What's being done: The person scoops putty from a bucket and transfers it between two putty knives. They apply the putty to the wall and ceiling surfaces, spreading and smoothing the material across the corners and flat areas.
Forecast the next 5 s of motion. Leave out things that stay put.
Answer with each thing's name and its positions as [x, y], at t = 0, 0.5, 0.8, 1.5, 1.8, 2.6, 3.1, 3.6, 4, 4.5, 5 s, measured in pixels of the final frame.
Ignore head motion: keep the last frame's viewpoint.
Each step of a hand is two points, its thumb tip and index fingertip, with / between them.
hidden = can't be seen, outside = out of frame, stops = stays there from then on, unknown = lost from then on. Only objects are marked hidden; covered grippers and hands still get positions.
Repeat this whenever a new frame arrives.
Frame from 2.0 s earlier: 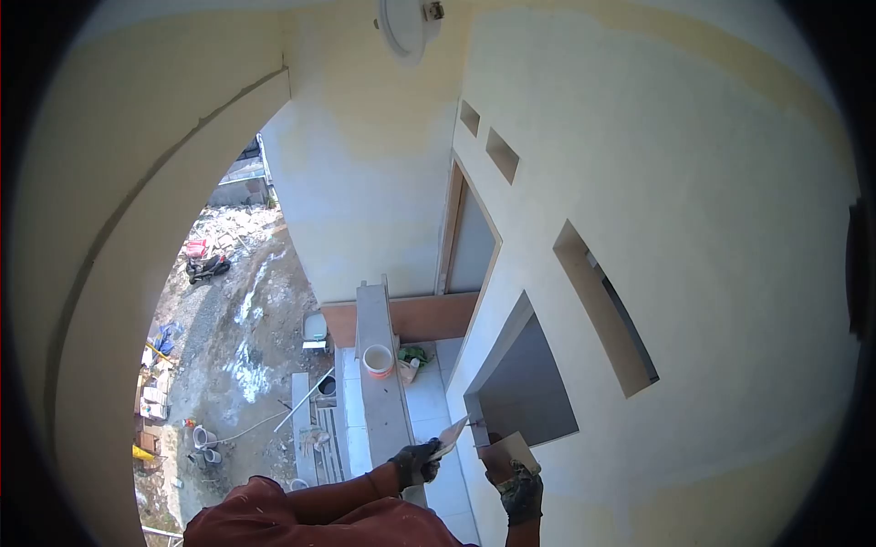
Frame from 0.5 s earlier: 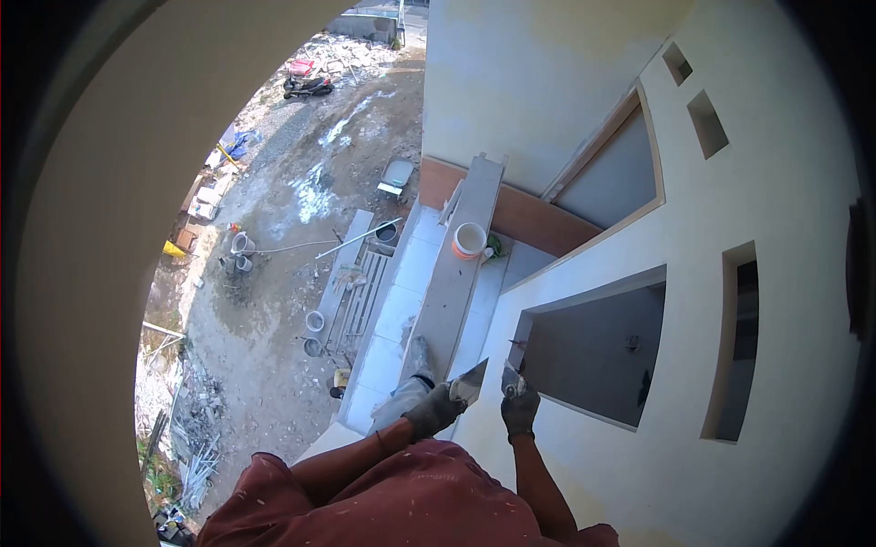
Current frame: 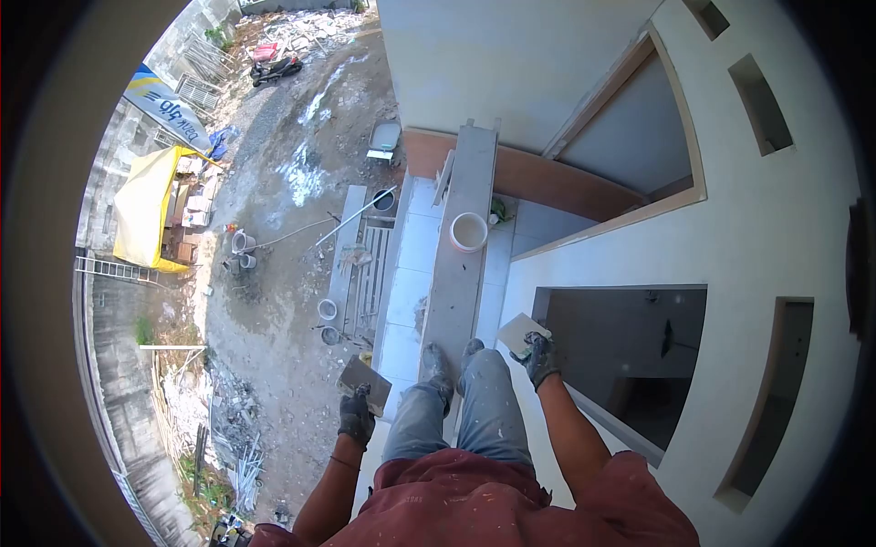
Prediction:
square steel putty knife: [364, 382] [393, 357] [403, 346] [403, 341] [398, 341] [402, 296] [408, 309] [405, 326] [405, 319] [403, 327] [405, 326]
putty-coated steel putty knife: [523, 335] [482, 237] [474, 235] [472, 234] [471, 235] [476, 230] [468, 233] [471, 236] stops
left hand: [364, 385]/[365, 381] [394, 360]/[393, 358] [404, 346]/[399, 347] [402, 341]/[397, 342] [398, 341]/[393, 342] [402, 297]/[394, 294] [409, 309]/[402, 308] [407, 327]/[403, 327] [407, 319]/[401, 318] [404, 327]/[397, 326] [405, 327]/[399, 326]
right hand: [529, 334]/[528, 327] [484, 234]/[485, 234] [474, 234]/[477, 239] [469, 236]/[474, 237] [469, 237]/[474, 239] [484, 233]/[486, 230] [466, 235]/[467, 234] [467, 239]/[468, 240] stops

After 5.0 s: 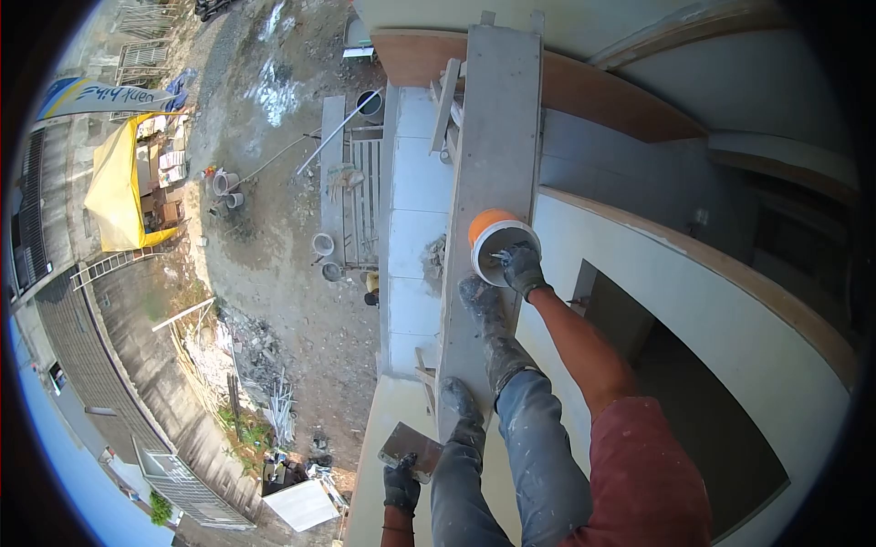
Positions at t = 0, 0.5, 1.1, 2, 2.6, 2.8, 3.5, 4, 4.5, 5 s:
square steel putty knife: [412, 450] [409, 448] [409, 446] [405, 448] [406, 447] [405, 439] [559, 428] hidden hidden hidden
putty-coated steel putty knife: [500, 257] [502, 245] [512, 247] [510, 245] [503, 258] [510, 262] [693, 499] hidden hidden hidden
left hand: [413, 458]/[404, 445] [410, 455]/[402, 442] [409, 458]/[401, 443] [406, 456]/[396, 441] [406, 454]/[397, 439] [409, 448]/[394, 429] [536, 441]/[543, 412] unknown
right hand: [503, 257]/[498, 253] [507, 239]/[508, 232] [512, 240]/[511, 237] [506, 240]/[513, 240] [513, 255]/[517, 247] [518, 268]/[521, 258] [713, 501]/[715, 499] unknown

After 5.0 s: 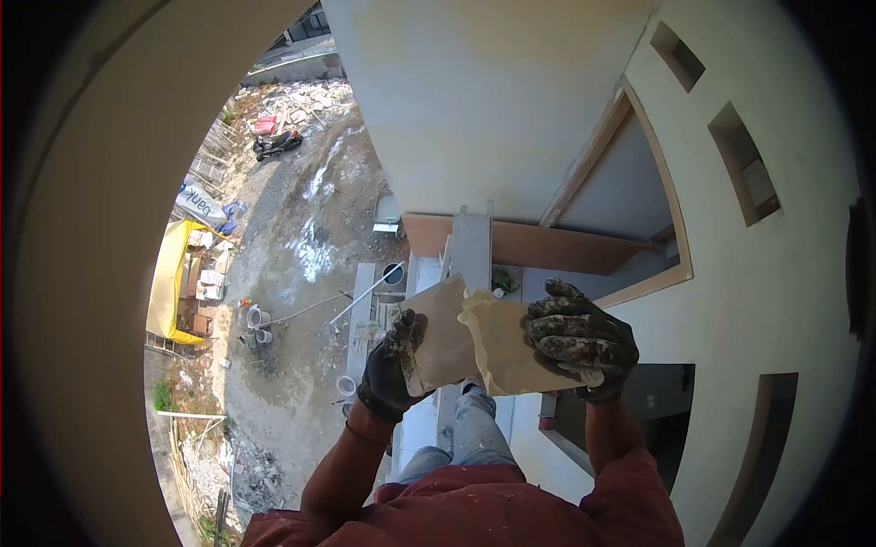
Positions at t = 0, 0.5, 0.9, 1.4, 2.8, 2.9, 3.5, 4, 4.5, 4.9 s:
square steel putty knife: [437, 335] [395, 373] [438, 368] [388, 376] [260, 418] [269, 425] [271, 409] [305, 431] [312, 455] [347, 390]
putty-coated steel putty knife: [517, 346] [465, 370] [513, 332] [458, 317] [309, 414] [310, 421] [337, 414] [345, 303] [311, 405] [403, 317]
left hand: [381, 345]/[423, 320] [377, 360]/[400, 337] [378, 364]/[392, 343] [358, 372]/[373, 351] [276, 450]/[262, 427] [281, 454]/[274, 437] [323, 448]/[299, 426] [357, 475]/[315, 453] [307, 484]/[299, 435] [318, 418]/[333, 378]
right hand: [552, 364]/[543, 344] [505, 408]/[493, 378] [542, 361]/[534, 348] [502, 321]/[485, 306] [345, 449]/[322, 415] [347, 448]/[316, 424] [367, 437]/[358, 406] [397, 369]/[386, 330] [385, 435]/[336, 433] [463, 333]/[425, 322]

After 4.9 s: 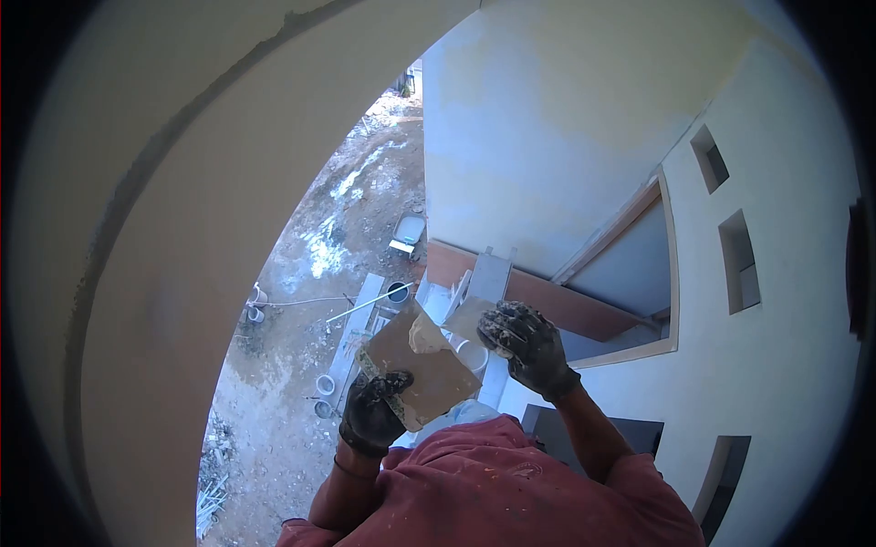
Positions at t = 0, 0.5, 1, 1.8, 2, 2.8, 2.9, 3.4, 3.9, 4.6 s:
square steel putty knife: [418, 365] [508, 267] [494, 218] [558, 119] [554, 121] [555, 86] [552, 85] [567, 94] [580, 88] [574, 93]
putty-coated steel putty knife: [472, 320] [536, 271] [620, 200] [641, 144] [647, 143] [577, 81] [575, 76] [633, 99] [692, 116] [692, 106]
left hand: [390, 382]/[404, 354] [491, 292]/[506, 257] [497, 240]/[491, 226] [549, 117]/[560, 122] [550, 135]/[551, 126] [552, 97]/[556, 77] [549, 95]/[553, 75] [570, 108]/[572, 102] [590, 101]/[582, 100] [583, 110]/[577, 105]
right hand: [511, 341]/[489, 326] [532, 307]/[551, 265] [625, 229]/[629, 213] [642, 154]/[642, 147] [647, 150]/[650, 150] [583, 92]/[580, 76] [585, 87]/[582, 70] [634, 107]/[635, 105] [688, 116]/[692, 117] [688, 108]/[694, 108]

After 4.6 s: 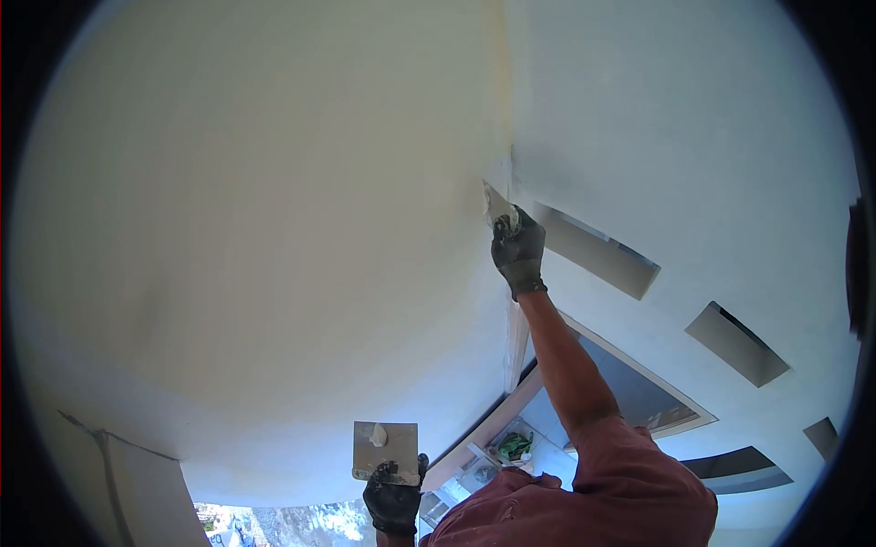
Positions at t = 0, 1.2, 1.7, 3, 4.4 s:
square steel putty knife: [385, 450] [389, 448] [390, 445] [393, 439] [396, 429]
putty-coated steel putty knife: [498, 206] [445, 160] [500, 83] [459, 58] outside
right hand: [500, 222]/[503, 205] [445, 178]/[446, 152] [494, 97]/[496, 89] [454, 76]/[456, 60] [407, 4]/outside

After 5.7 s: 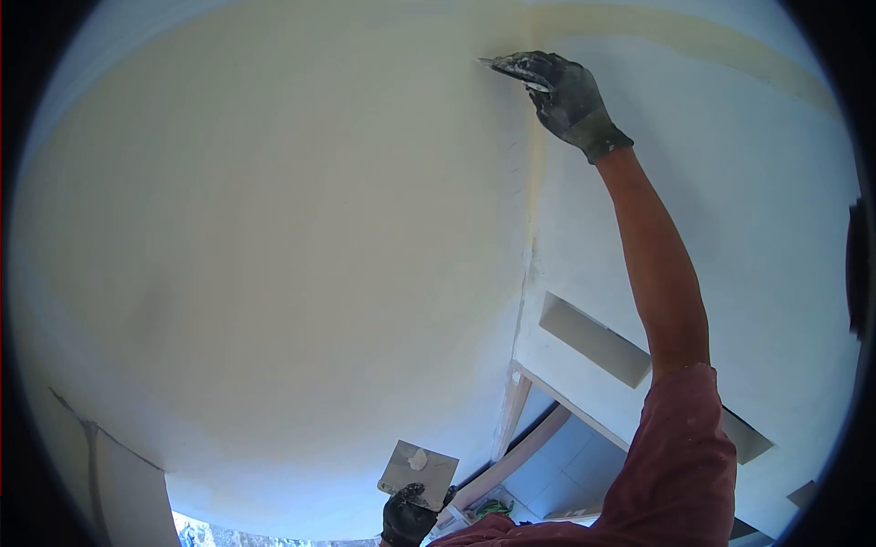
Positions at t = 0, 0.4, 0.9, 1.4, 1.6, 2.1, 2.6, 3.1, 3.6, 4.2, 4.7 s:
square steel putty knife: [419, 473] [418, 472] [417, 476] [417, 475] [417, 476] [416, 475] [415, 478] stops
putty-coated steel putty knife: [509, 70] [516, 222] [510, 303] [538, 231] [545, 240] [545, 284] [516, 316] [501, 325] [489, 330] [486, 350] [486, 345]
right hand: [536, 85]/[514, 62] [533, 238]/[504, 217] [512, 317]/[502, 294] [540, 236]/[539, 231] [543, 244]/[544, 232] [542, 286]/[542, 274] [514, 323]/[517, 309] [502, 333]/[502, 317] [493, 334]/[494, 317] [484, 355]/[483, 339] [486, 352]/[483, 336]

